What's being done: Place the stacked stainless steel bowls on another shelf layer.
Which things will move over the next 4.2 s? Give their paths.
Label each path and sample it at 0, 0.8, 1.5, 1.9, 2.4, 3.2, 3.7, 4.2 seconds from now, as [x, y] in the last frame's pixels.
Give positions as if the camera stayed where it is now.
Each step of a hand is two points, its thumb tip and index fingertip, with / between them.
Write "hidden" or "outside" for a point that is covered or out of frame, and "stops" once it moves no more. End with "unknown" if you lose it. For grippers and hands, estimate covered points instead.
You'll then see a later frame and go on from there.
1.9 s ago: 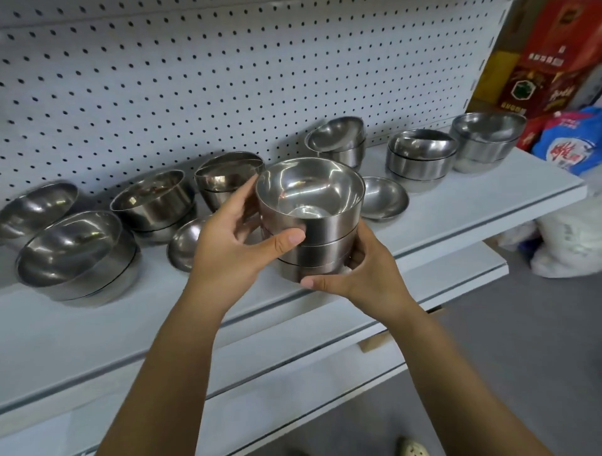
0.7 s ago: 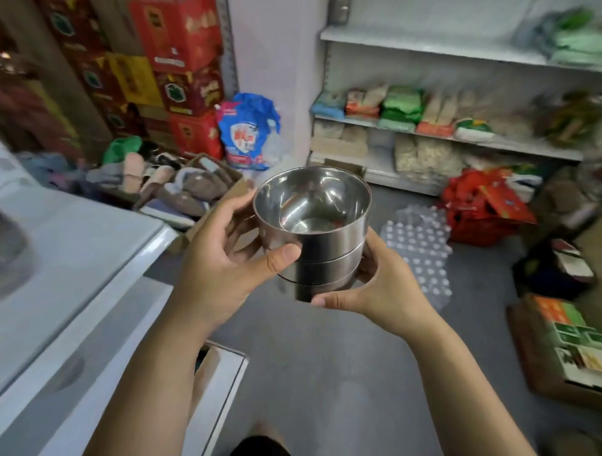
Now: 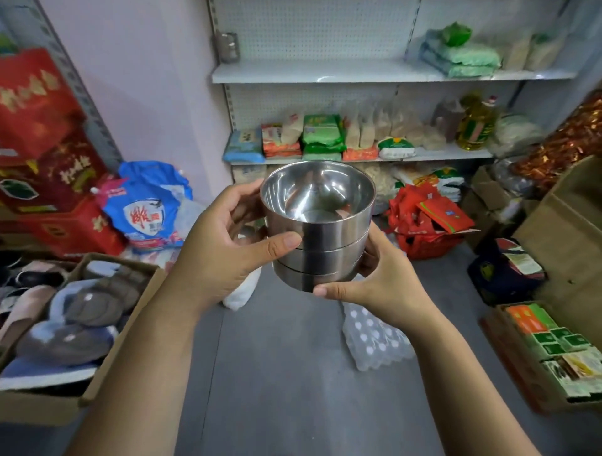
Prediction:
stack of three deep steel bowls: [318, 224] [339, 98] [321, 52] [322, 40] [327, 35] [327, 44] stops
left hand: [295, 237]/[274, 182] [328, 87]/[319, 76] [311, 43]/[309, 36] [314, 31]/[311, 27] [321, 30]/[317, 22] [322, 41]/[319, 35] [318, 46]/[317, 33] [319, 47]/[319, 33]
right hand: [316, 288]/[336, 218] [341, 125]/[349, 99] [318, 77]/[330, 60] [318, 59]/[328, 46] [326, 52]/[333, 39] [326, 58]/[332, 50] stops

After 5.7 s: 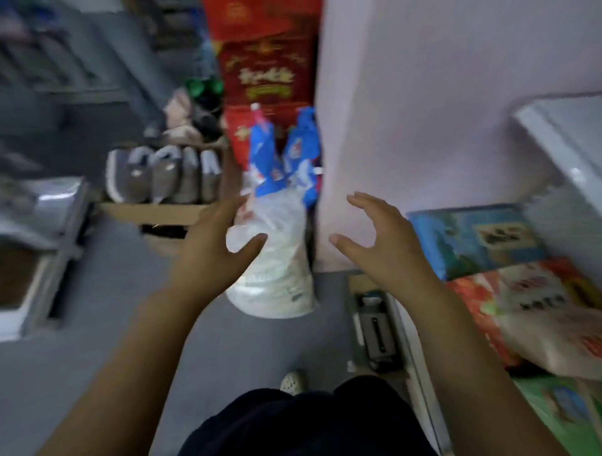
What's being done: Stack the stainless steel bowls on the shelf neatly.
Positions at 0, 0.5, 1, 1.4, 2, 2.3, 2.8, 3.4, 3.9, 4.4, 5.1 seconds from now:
left hand: [262, 239]/[246, 202] outside outside outside unknown
right hand: [332, 238]/[346, 198] [58, 283]/[56, 238] outside outside outside outside outside outside outside outside outside

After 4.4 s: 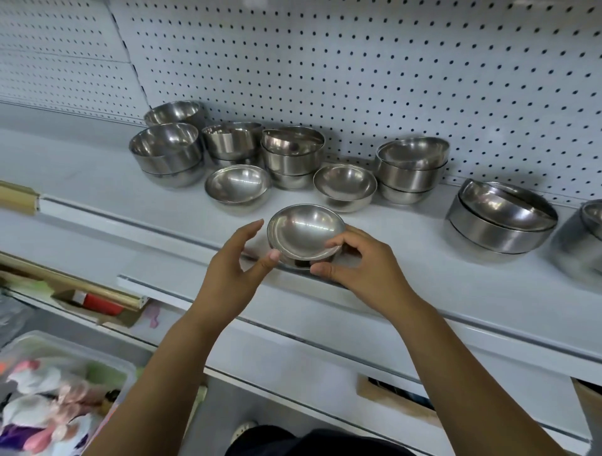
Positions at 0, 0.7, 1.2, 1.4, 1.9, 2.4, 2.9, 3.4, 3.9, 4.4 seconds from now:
shallow steel bowl: [306, 235] [298, 228] [295, 227] [294, 231] [297, 239] [309, 232] [319, 222] stops
shallow steel bowl: [344, 184] [344, 184] [345, 173] [317, 184] [297, 217] [309, 212] [320, 204] [319, 204] [325, 211] [319, 214]
shallow steel bowl: [238, 186] [238, 186] [238, 186] [238, 186] [238, 186] [238, 186] [238, 185] [243, 176] [306, 181] [318, 195]
left hand: [277, 251]/[263, 220] [295, 263]/[276, 219] [297, 259]/[267, 212] [299, 259]/[262, 213] [291, 254]/[268, 217] [294, 238]/[281, 212] [248, 209]/[225, 194] [250, 200]/[228, 181] [301, 206]/[285, 175] [309, 219]/[278, 178]
right hand: [311, 271]/[324, 250] [346, 207]/[361, 188] [354, 201]/[364, 193] [339, 210]/[344, 193] [322, 233]/[325, 201] [315, 250]/[335, 191] [318, 240]/[348, 187] [319, 240]/[347, 188] [328, 232]/[350, 186] [329, 232]/[348, 189]

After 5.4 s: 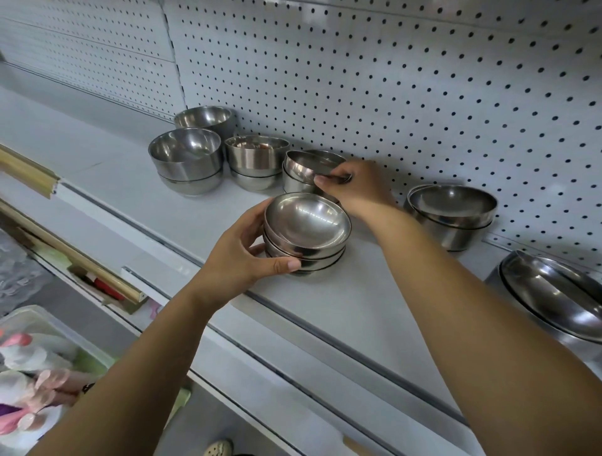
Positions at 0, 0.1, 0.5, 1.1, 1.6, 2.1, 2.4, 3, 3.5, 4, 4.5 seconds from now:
shallow steel bowl: [305, 256] [304, 255] [304, 256] [297, 255] [283, 257] [281, 255] [283, 254] [281, 252] [283, 253] [279, 257] [278, 260]
shallow steel bowl: [306, 244] [305, 243] [306, 245] [300, 245] [288, 248] [287, 247] [289, 246] [285, 242] [287, 244] [284, 248] [284, 250]
shallow steel bowl: [308, 224] [306, 223] [307, 225] [301, 226] [289, 233] [288, 232] [289, 231] [284, 228] [286, 229] [284, 233] [284, 236]
shallow steel bowl: [314, 166] [316, 166] [316, 167] [319, 177] [303, 210] [303, 212] [302, 210] [296, 208] [298, 208] [294, 214] [292, 224]
shallow steel bowl: [452, 203] [452, 203] [452, 203] [452, 203] [452, 203] [452, 203] [452, 203] [450, 202] [451, 188] [336, 182] [319, 203]
left hand: [298, 268]/[283, 205] [298, 269]/[282, 206] [296, 270]/[281, 207] [300, 271]/[286, 206] [279, 241]/[282, 196] [280, 245]/[291, 198] [283, 249]/[291, 197] [275, 242]/[286, 195] [276, 241]/[286, 197] [273, 238]/[287, 199] [279, 245]/[287, 193]
right hand: [315, 178]/[325, 180] [318, 180]/[324, 181] [327, 181]/[326, 177] [336, 214]/[334, 204] [321, 244]/[326, 220] [317, 248]/[341, 222] [317, 245]/[342, 213] [437, 219]/[460, 212] [441, 206]/[453, 211] [336, 211]/[343, 202] [315, 231]/[342, 203]

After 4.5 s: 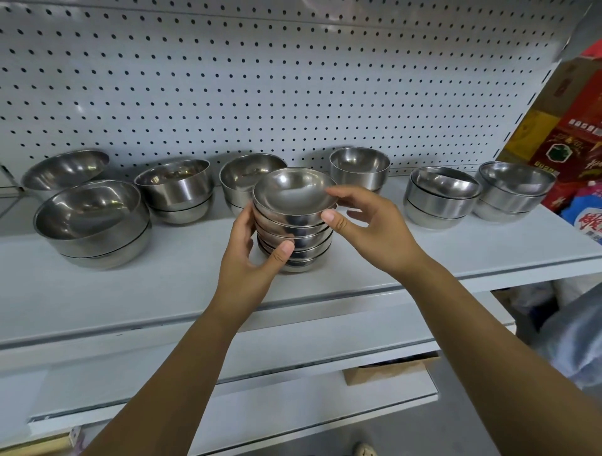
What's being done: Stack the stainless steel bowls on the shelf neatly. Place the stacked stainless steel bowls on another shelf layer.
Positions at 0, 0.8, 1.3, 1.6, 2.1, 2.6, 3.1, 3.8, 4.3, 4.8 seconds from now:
shallow steel bowl: [295, 258] [295, 256] [294, 253] [294, 254] [344, 259] outside outside outside outside outside
shallow steel bowl: [295, 247] [294, 246] [294, 243] [294, 243] [345, 247] outside outside outside outside outside
shallow steel bowl: [294, 234] [294, 233] [294, 230] [294, 231] [347, 232] outside outside outside outside outside
shallow steel bowl: [294, 221] [294, 220] [296, 218] [295, 217] [349, 217] outside outside outside outside outside
shallow steel bowl: [294, 196] [295, 195] [298, 194] [298, 195] [349, 191] outside outside outside outside outside
left hand: [293, 244]/[264, 201] [287, 237]/[242, 190] [292, 231]/[249, 177] [291, 223]/[266, 171] [346, 220]/[319, 164] outside outside outside outside outside
right hand: [325, 214]/[327, 184] [312, 249]/[319, 217] [304, 263]/[327, 218] [287, 274]/[313, 224] [334, 271]/[359, 227] outside outside outside outside outside

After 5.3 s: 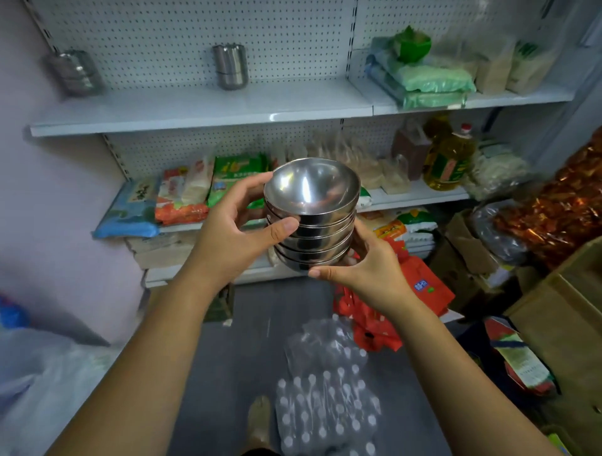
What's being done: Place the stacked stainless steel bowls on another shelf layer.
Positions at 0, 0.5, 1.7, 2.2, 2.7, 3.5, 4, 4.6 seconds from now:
shallow steel bowl: [312, 260] [228, 141] [160, 99] [131, 102] [124, 97] [121, 90] stops
shallow steel bowl: [312, 247] [225, 129] [156, 90] [127, 95] [120, 90] [118, 82] stops
shallow steel bowl: [312, 232] [223, 114] [153, 82] [123, 87] [117, 83] [115, 76] stops
shallow steel bowl: [312, 217] [220, 100] [148, 73] [118, 78] [112, 75] [111, 68] stops
shallow steel bowl: [312, 189] [216, 76] [142, 59] [113, 66] [107, 62] stops
left hand: [293, 222]/[276, 175] [197, 91]/[190, 66] [137, 71]/[124, 59] [111, 82]/[102, 70] [102, 77]/[96, 65] [95, 68]/[97, 63] [93, 85]/[84, 71] [85, 146]/[53, 144]
right hand: [311, 271]/[329, 219] [220, 142]/[238, 114] [154, 100]/[163, 84] [120, 100]/[138, 89] [111, 97]/[131, 85] [114, 93]/[130, 85] [128, 103]/[139, 88] [108, 128]/[96, 115]

